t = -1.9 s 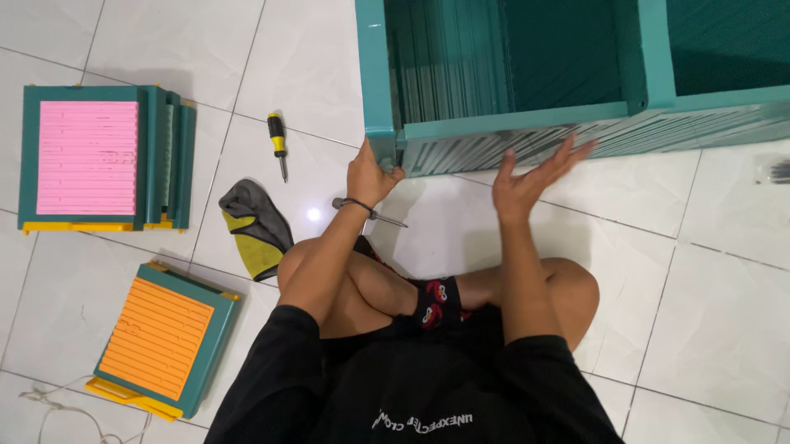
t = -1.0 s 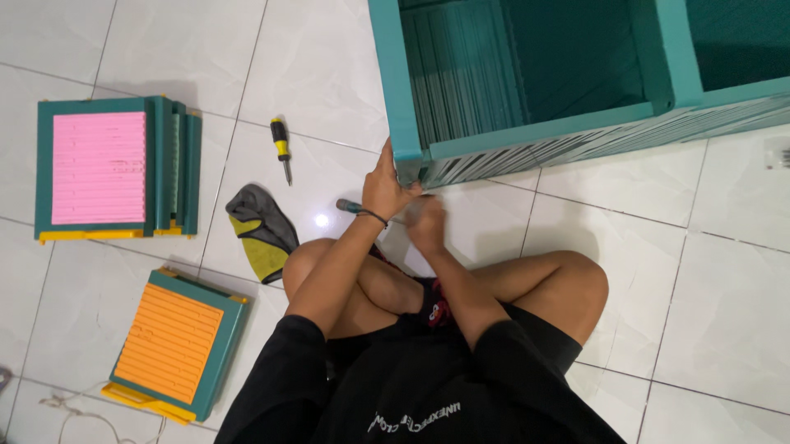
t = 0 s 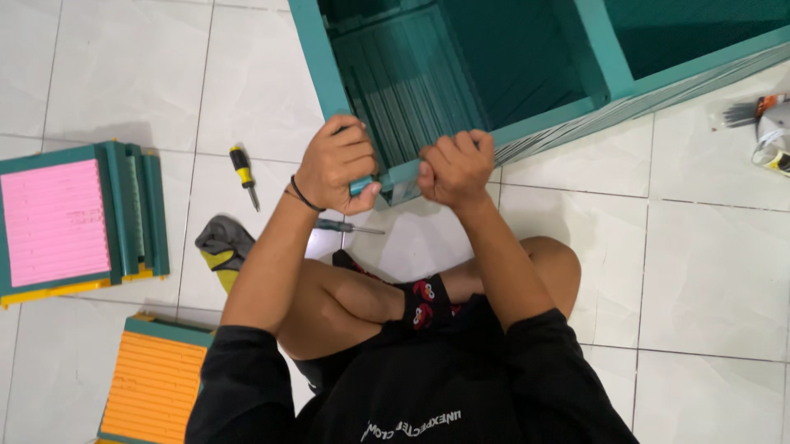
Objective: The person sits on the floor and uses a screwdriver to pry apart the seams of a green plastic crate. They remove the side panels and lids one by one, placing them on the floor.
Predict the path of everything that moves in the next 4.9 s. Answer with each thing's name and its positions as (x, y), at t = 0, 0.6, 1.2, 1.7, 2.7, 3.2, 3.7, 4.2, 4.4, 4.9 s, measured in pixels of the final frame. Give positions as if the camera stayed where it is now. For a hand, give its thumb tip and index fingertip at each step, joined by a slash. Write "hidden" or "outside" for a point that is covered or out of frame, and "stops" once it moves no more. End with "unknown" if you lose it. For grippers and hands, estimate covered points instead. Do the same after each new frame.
green plastic crate: (525, 74) (511, 82) (527, 88) (532, 88) (562, 57) (554, 57) (552, 80) (581, 175) (600, 200) (654, 238)
left hand: (375, 184)/(364, 174) (352, 186)/(342, 180) (387, 196)/(374, 141) (412, 196)/(371, 152) (391, 194)/(375, 156) outside (345, 21)/(311, 4) (409, 176)/(387, 110) (416, 191)/(399, 136) (493, 337)/(508, 307)
right hand: (420, 157)/(425, 154) (424, 154)/(428, 155) (428, 160)/(428, 148) (417, 224)/(446, 207) (573, 193)/(631, 173) (523, 180)/(623, 159) (565, 228)/(664, 193) (686, 396)/(695, 348) (719, 415)/(711, 356) outside

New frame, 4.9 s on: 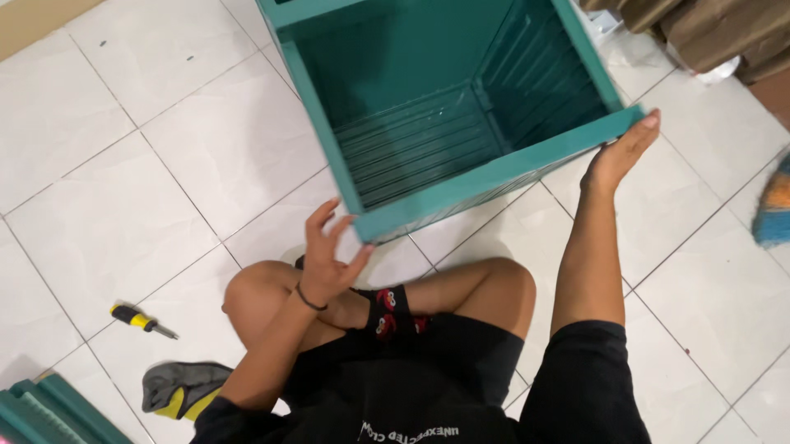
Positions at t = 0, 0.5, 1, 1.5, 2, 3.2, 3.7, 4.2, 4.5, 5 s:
green plastic crate: (444, 99) (468, 95) (482, 105) (475, 107) (539, 134) (480, 120) (464, 103) (463, 112) stops
green-handled screwdriver: hidden hidden hidden hidden hidden (506, 246) (547, 247) (533, 240) (532, 235) (543, 231)
left hand: (370, 245)/(352, 213) (481, 207)/(502, 183) (526, 199)/(525, 170) (551, 204)/(545, 171) (271, 226)/(268, 205) (501, 239)/(508, 212) (553, 194)/(568, 170) (553, 190)/(567, 169) (556, 191)/(571, 169) (560, 187)/(576, 166)
right hand: (651, 118)/(650, 103) (493, 220)/(562, 184) (535, 192)/(596, 167) (566, 195)/(618, 165) (570, 204)/(621, 207) (481, 257)/(504, 234) (524, 258)/(546, 242) (510, 251)/(534, 238) (505, 240)/(534, 228) (517, 234)/(545, 222)

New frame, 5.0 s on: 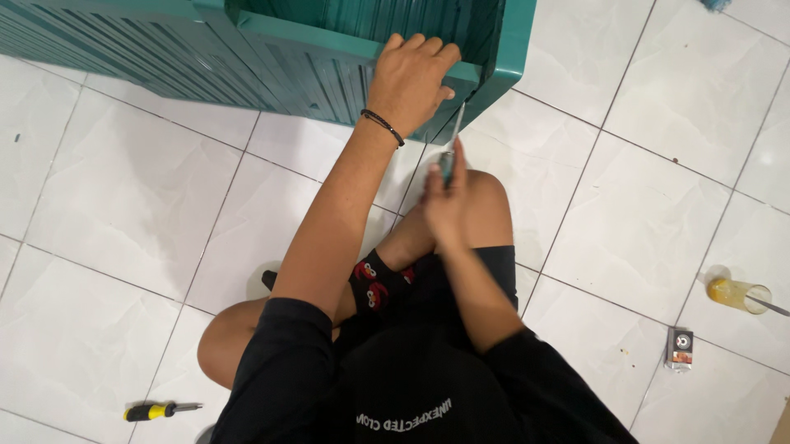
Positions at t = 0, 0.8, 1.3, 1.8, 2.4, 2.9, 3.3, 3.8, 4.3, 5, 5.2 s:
green plastic crate: (302, 55) (296, 60) (291, 69) (280, 57) (269, 64) (260, 54) (273, 59) (296, 42) (294, 20) (291, 37) (283, 49)
green-handled screwdriver: (449, 153) (449, 143) (440, 147) (421, 157) (421, 170) (411, 175) (423, 165) (426, 189) (464, 182) (449, 169) (444, 188)
left hand: (449, 93)/(451, 62) (439, 94)/(440, 61) (435, 85)/(430, 55) (425, 87)/(420, 54) (418, 101)/(413, 68) (425, 115)/(406, 75) (426, 120)/(398, 79) (443, 104)/(416, 52) (470, 112)/(474, 70) (454, 163)/(419, 137) (453, 147)/(425, 127)
right hand: (433, 163)/(458, 134) (435, 150)/(447, 121) (428, 161)/(442, 139) (411, 167)/(425, 146) (413, 177)/(424, 155) (404, 183)/(416, 162) (424, 179)/(422, 159) (426, 197)/(430, 181) (451, 182)/(457, 177) (442, 173)/(454, 159) (440, 170)/(441, 166)

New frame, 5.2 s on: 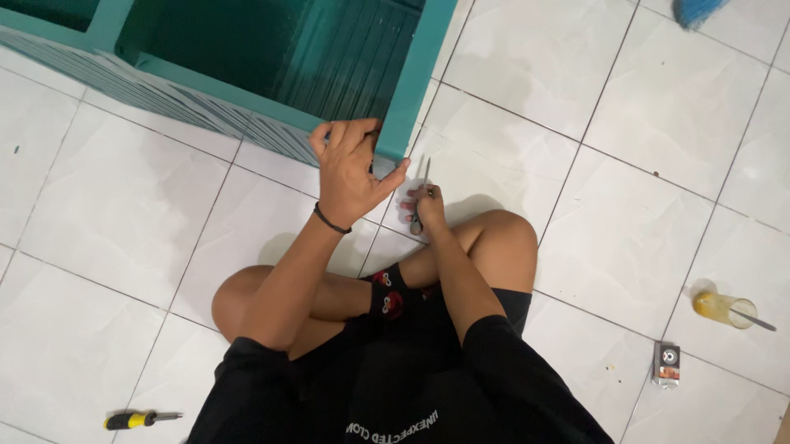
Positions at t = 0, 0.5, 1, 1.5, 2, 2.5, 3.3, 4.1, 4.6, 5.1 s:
green plastic crate: (247, 68) (259, 43) (262, 79) (270, 84) (273, 75) (279, 69) (301, 63) (275, 68) (282, 66) (289, 69)
green-handled screwdriver: (421, 201) (402, 201) (395, 198) (406, 209) (389, 209) (357, 208) stops
left hand: (409, 163)/(383, 142) (397, 172)/(379, 148) (338, 186)/(245, 148) (346, 195)/(287, 149) (200, 131)/(144, 87) (132, 56)/(110, 27) (149, 37)/(129, 17) (132, 57)/(95, 9) (366, 170)/(358, 123) (367, 169)/(350, 135)
right hand: (414, 184)/(417, 180) (416, 153)/(388, 169) (389, 157)/(379, 167) (404, 171)/(401, 173) (425, 187)/(438, 180) (433, 197)/(450, 187) (184, 111)/(199, 88) (197, 140)/(178, 91) (362, 146)/(363, 140) (377, 142)/(383, 146)

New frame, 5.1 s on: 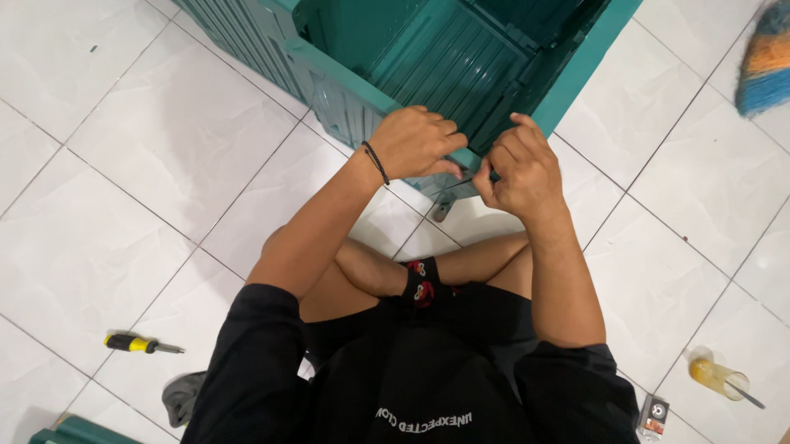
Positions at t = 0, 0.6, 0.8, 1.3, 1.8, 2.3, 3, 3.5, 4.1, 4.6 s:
green plastic crate: (407, 74) (405, 79) (402, 80) (408, 91) (404, 82) (400, 89) (401, 96) (404, 98) (385, 89) (345, 45)
green-handled screwdriver: (441, 210) (441, 210) (441, 210) (441, 210) (466, 206) (445, 245) (442, 232) (432, 214) (440, 207) (482, 197)
left hand: (457, 182)/(450, 147) (457, 179)/(443, 149) (458, 180)/(441, 152) (456, 178)/(447, 144) (450, 178)/(452, 139) (463, 181)/(460, 140) (461, 175)/(452, 141) (452, 165)/(449, 139) (455, 155)/(449, 129) (485, 139)/(483, 113)
right hand: (486, 160)/(495, 165) (485, 160)/(494, 162) (485, 159)/(494, 164) (491, 194)/(525, 179) (467, 201)/(467, 210) (441, 255)/(445, 246) (442, 244)/(439, 235) (432, 223)/(437, 204) (442, 215)/(439, 201) (489, 197)/(486, 183)

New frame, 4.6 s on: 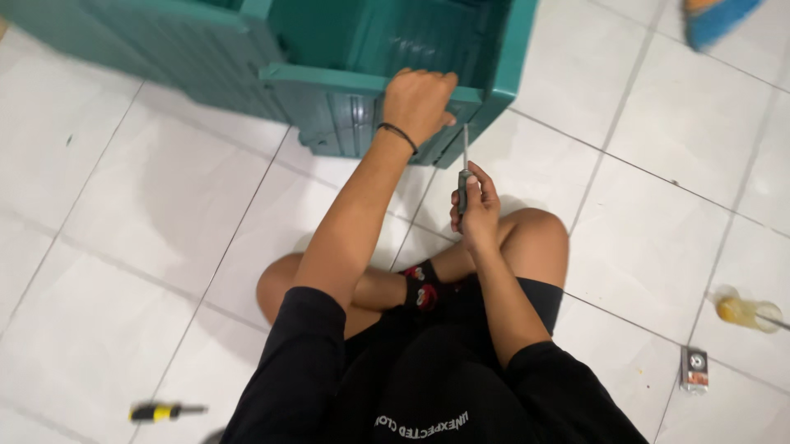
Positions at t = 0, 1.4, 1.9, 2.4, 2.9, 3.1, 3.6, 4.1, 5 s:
green plastic crate: (296, 62) (316, 53) (313, 55) (311, 48) (307, 50) (305, 50) (310, 47) (303, 46) (302, 52)
green-handled screwdriver: (464, 179) (465, 159) (466, 149) (495, 142) (461, 137) (481, 136) (495, 148) (484, 141) (507, 126)
left hand: (452, 120)/(443, 96) (452, 108)/(436, 85) (453, 105)/(438, 81) (448, 105)/(433, 80) (452, 101)/(438, 79) (449, 103)/(436, 78) (451, 109)/(447, 81) (461, 106)/(442, 83) (443, 102)/(439, 63)
right hand: (472, 177)/(467, 164) (460, 165)/(466, 145) (457, 153)/(475, 128) (492, 154)/(485, 130) (452, 144)/(470, 118) (473, 147)/(476, 118) (488, 163)/(487, 136) (473, 146)/(484, 116) (496, 126)/(484, 97)

